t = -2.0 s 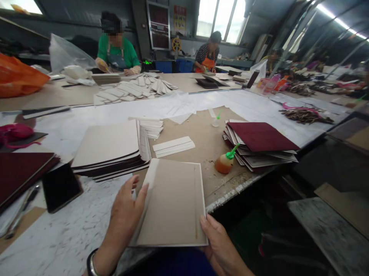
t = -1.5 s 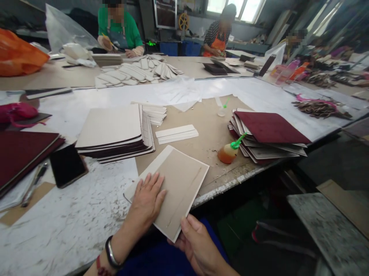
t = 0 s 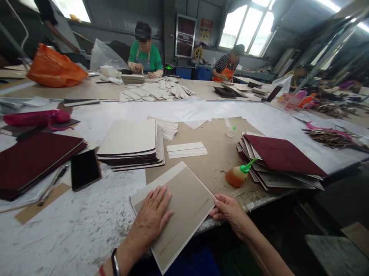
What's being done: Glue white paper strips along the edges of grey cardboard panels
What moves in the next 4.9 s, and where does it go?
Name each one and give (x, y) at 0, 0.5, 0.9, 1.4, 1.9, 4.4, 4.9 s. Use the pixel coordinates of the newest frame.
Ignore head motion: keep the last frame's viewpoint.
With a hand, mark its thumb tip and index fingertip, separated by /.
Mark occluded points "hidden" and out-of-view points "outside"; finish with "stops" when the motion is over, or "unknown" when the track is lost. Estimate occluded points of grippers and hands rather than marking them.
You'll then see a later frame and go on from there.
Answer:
white-edged panel with tan lining: (176, 211) (173, 205) (174, 200) (180, 201) (186, 197) (176, 206) (176, 206)
left hand: (169, 210)/(172, 194) (130, 203)/(131, 199) (147, 192)/(147, 187) (147, 184)/(148, 176) (161, 184)/(163, 181) unknown
right hand: (210, 199)/(211, 202) (212, 204)/(214, 200) (218, 201)/(214, 200) (220, 175)/(209, 172) (209, 173)/(201, 175) unknown

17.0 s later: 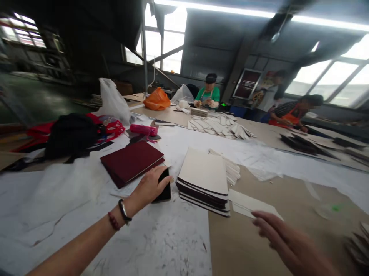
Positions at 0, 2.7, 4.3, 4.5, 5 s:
plain off-white panel: (204, 170) hidden (214, 261) (218, 264) outside

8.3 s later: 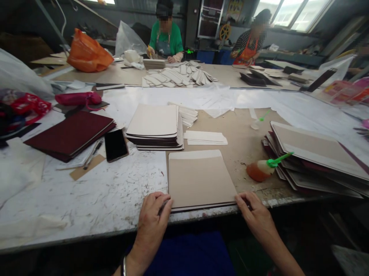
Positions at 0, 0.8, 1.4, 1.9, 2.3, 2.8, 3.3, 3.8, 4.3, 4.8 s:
left hand: (170, 202)/(172, 199) (172, 203)/(171, 199) (171, 203)/(170, 199) (169, 202)/(170, 199) (172, 206)/(170, 198) (173, 204)/(171, 198) (172, 203)/(173, 192) (170, 204)/(174, 191) stops

